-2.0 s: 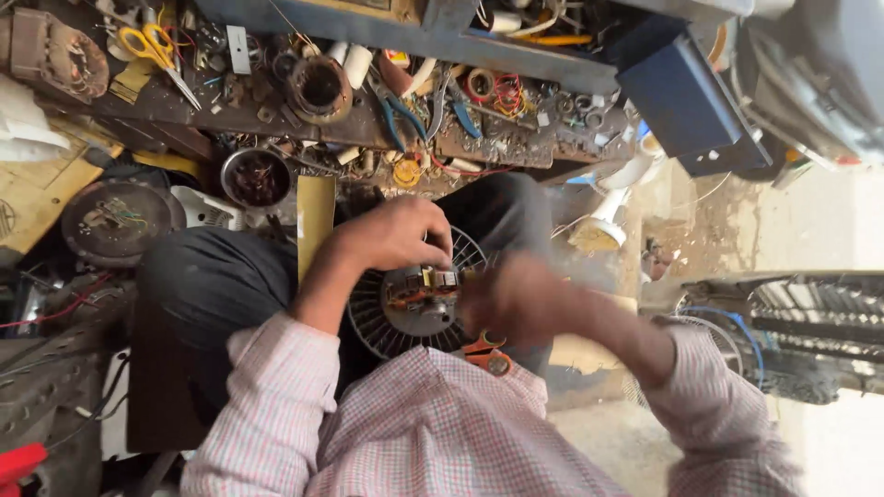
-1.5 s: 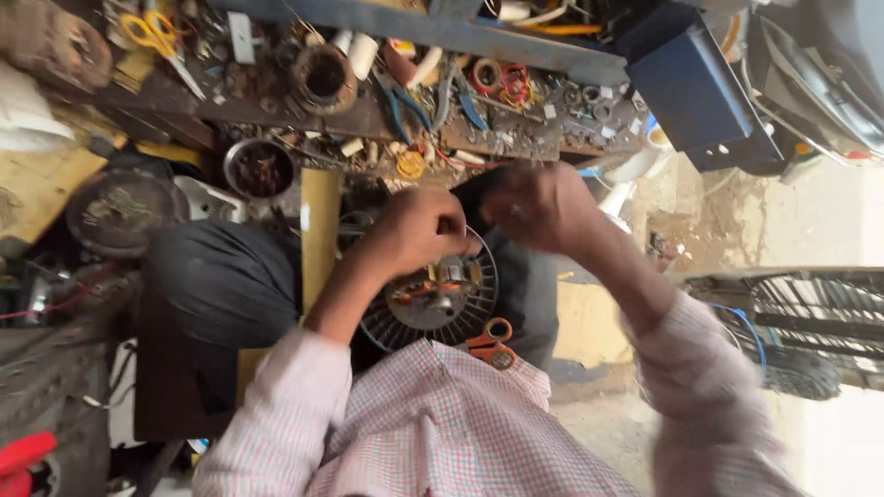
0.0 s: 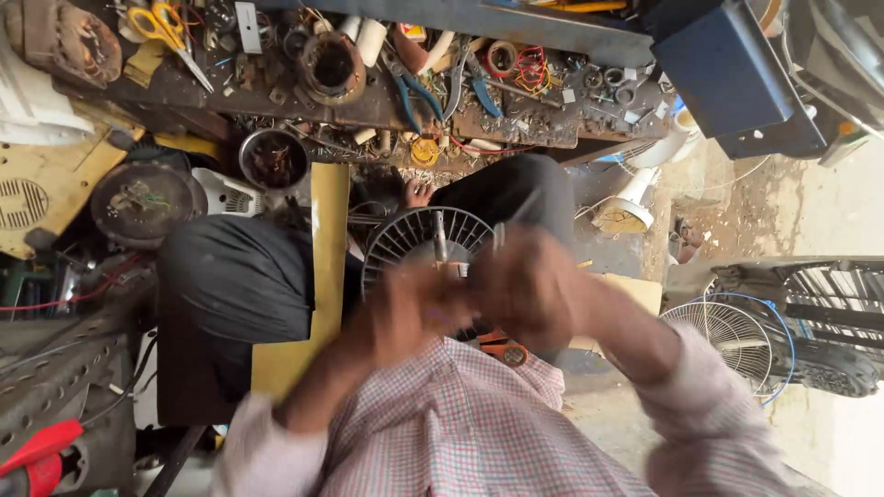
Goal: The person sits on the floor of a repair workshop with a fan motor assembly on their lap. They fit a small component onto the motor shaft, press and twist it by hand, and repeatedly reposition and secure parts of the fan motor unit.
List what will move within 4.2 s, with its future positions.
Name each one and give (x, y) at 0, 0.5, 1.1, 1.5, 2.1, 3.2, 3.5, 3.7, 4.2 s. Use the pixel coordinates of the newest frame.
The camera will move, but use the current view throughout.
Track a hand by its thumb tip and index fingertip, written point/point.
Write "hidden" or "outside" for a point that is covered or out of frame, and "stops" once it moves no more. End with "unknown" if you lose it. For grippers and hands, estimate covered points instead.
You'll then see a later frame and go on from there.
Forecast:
fan motor stator with shaft on round grille: (439, 262) (438, 278) (407, 260) (438, 283) (456, 274) (454, 279) (448, 273) (449, 275) (446, 281)
thin copper winding wire: hidden hidden (514, 223) (471, 264) hidden (458, 248) (473, 281) (450, 229) (495, 228)
left hand: (459, 290)/(454, 283) (474, 241)/(472, 233) (516, 232)/(496, 233) (456, 217)/(462, 216) (444, 261)/(430, 265) (452, 260)/(450, 253) (472, 315)/(466, 304) (440, 296)/(434, 294) (468, 251)/(458, 242)
right hand: (485, 311)/(458, 301) (495, 349)/(513, 339) (544, 235)/(544, 230) (502, 280)/(496, 272) (482, 225)/(480, 220) (470, 261)/(470, 244) (492, 279)/(497, 268) (452, 234)/(457, 224) (512, 224)/(516, 220)

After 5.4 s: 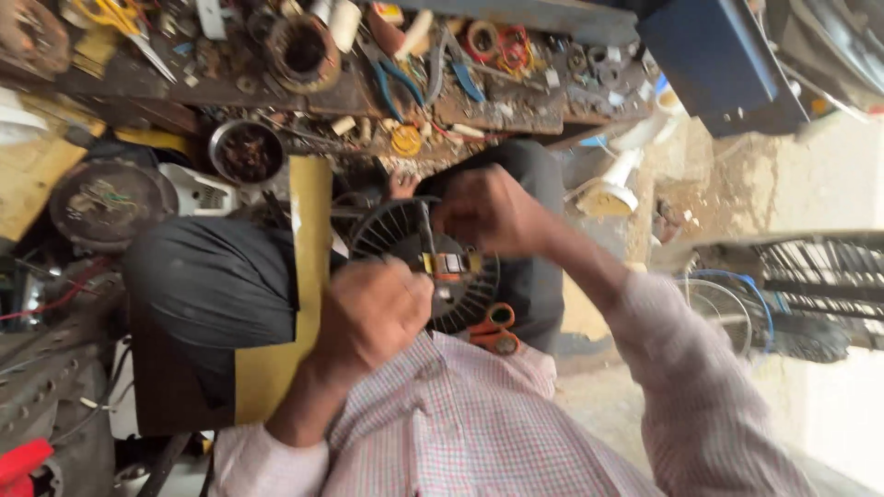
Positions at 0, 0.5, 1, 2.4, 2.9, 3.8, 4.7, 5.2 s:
left hand: (437, 298)/(432, 303) (453, 288)/(450, 271) (456, 234)/(452, 223) (434, 301)/(425, 297) (443, 283)/(429, 280) (462, 228)/(445, 220) (445, 280)/(443, 276) (443, 239)/(437, 234)
right hand: (455, 242)/(445, 233) (473, 307)/(456, 291) (483, 327)/(485, 324) (443, 239)/(434, 236) (470, 331)/(465, 312) (474, 207)/(475, 199) (460, 307)/(442, 298) (475, 341)/(481, 329)

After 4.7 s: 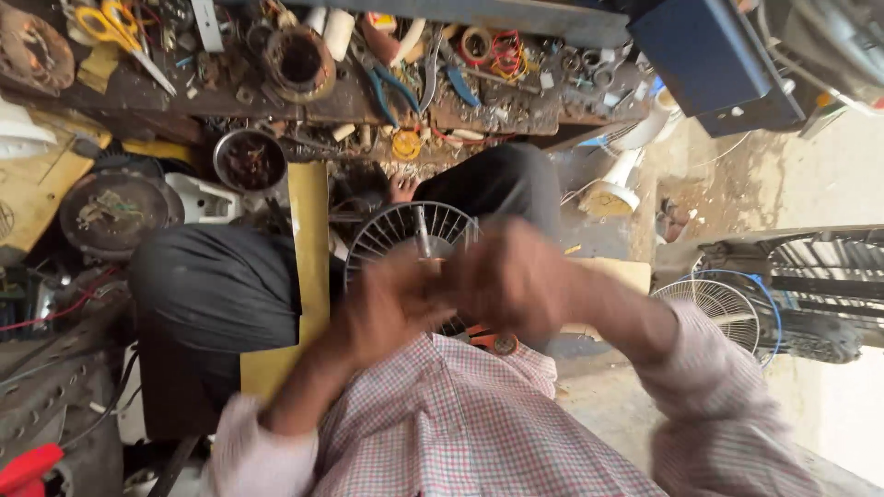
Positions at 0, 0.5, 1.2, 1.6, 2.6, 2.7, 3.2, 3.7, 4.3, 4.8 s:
fan motor stator with shaft on round grille: (425, 255) (425, 281) (423, 292) (415, 267) (425, 280) (435, 277) (422, 277) (429, 279) (432, 276) (435, 272)
thin copper winding wire: hidden hidden (438, 184) (419, 178) hidden hidden hidden hidden hidden hidden
left hand: (442, 283)/(441, 278) (441, 242)/(435, 237) (431, 311)/(428, 295) (442, 302)/(448, 283) (445, 245)/(436, 239) (434, 261)/(434, 248) (457, 234)/(450, 222) (464, 222)/(444, 213) (454, 224)/(434, 217) (419, 270)/(407, 274)
right hand: (458, 309)/(440, 301) (474, 342)/(479, 331) (424, 242)/(427, 232) (417, 246)/(418, 233) (483, 340)/(487, 337) (463, 331)/(459, 328) (491, 313)/(482, 298) (479, 208)/(480, 199) (472, 214)/(475, 209) (446, 217)/(445, 210)

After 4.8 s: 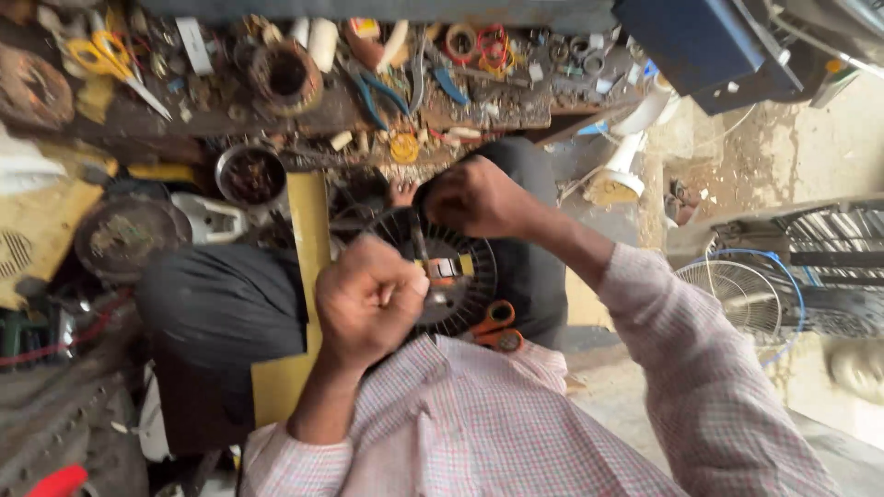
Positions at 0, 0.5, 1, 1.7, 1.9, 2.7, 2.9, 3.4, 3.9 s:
fan motor stator with shaft on round grille: (437, 272) (417, 279) (434, 276) (421, 267) (436, 274) (427, 274) (424, 262) (424, 274) (428, 271)
left hand: (420, 271)/(409, 276) (435, 305)/(427, 301) (436, 237)/(426, 234) (447, 288)/(412, 270) (405, 260)/(400, 262) (462, 230)/(450, 218) (445, 282)/(444, 267) (457, 232)/(448, 224) (467, 228)/(450, 212)
right hand: (445, 217)/(443, 210) (455, 275)/(437, 264) (486, 339)/(472, 330) (467, 313)/(468, 305) (458, 211)/(451, 203) (498, 260)/(491, 256) (473, 317)/(450, 301) (489, 319)/(489, 312) (489, 224)/(480, 218)

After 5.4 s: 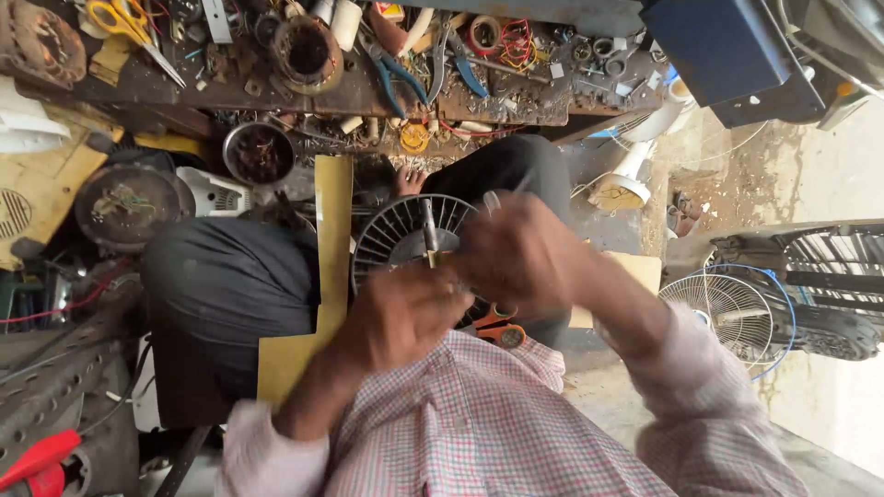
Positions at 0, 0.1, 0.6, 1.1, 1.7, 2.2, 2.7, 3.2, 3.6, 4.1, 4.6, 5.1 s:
fan motor stator with shaft on round grille: (425, 257) (441, 261) (432, 255) (433, 266) (430, 266) (430, 266) (439, 268) (446, 262) (443, 268) (428, 269) (438, 270) (451, 262)
left hand: (448, 300)/(434, 290) (436, 301)/(428, 303) (451, 281)/(447, 269) (468, 230)/(462, 221) (460, 232)/(449, 225) (466, 222)/(456, 212) (464, 217)/(448, 212) (425, 262)/(412, 262) (442, 229)/(435, 231) (463, 226)/(455, 214) (477, 220)/(455, 206) (431, 248)/(421, 250)
right hand: (464, 288)/(455, 279) (451, 228)/(438, 225) (468, 301)/(451, 290) (490, 321)/(500, 316) (497, 302)/(493, 296) (503, 267)/(495, 266) (489, 209)/(482, 199) (458, 200)/(449, 195) (475, 326)/(487, 316) (515, 303)/(502, 287) (493, 209)/(491, 203) (469, 208)/(464, 199)

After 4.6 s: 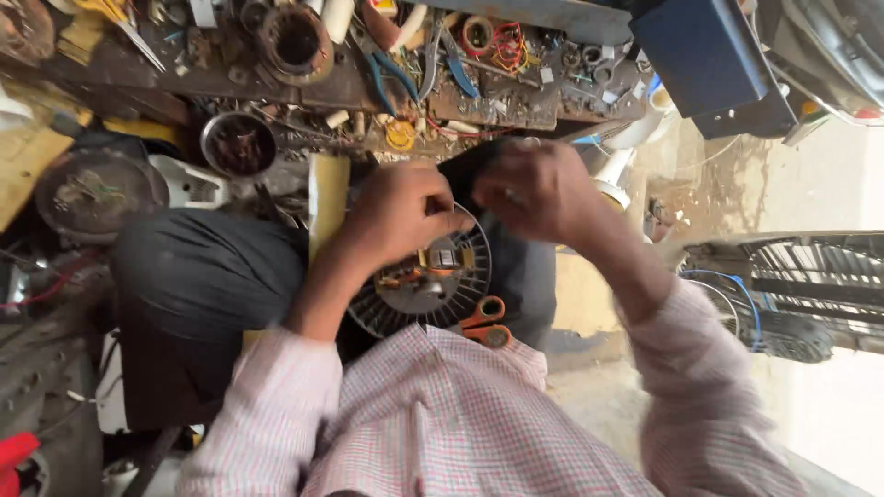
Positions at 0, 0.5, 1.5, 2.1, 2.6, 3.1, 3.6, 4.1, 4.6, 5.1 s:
left hand: (465, 220)/(443, 205) (419, 247)/(408, 249) (441, 276)/(442, 269) (435, 273)/(433, 265) (447, 235)/(445, 226) (465, 228)/(449, 212) (426, 214)/(412, 216) (419, 277)/(407, 285) (422, 302)/(417, 292) (439, 252)/(434, 246)
right hand: (481, 209)/(478, 203) (457, 208)/(451, 198) (456, 302)/(452, 296) (454, 315)/(453, 306) (475, 320)/(491, 308) (489, 242)/(487, 236) (468, 190)/(466, 185) (437, 221)/(436, 215) (453, 267)/(445, 262) (457, 318)/(443, 310)

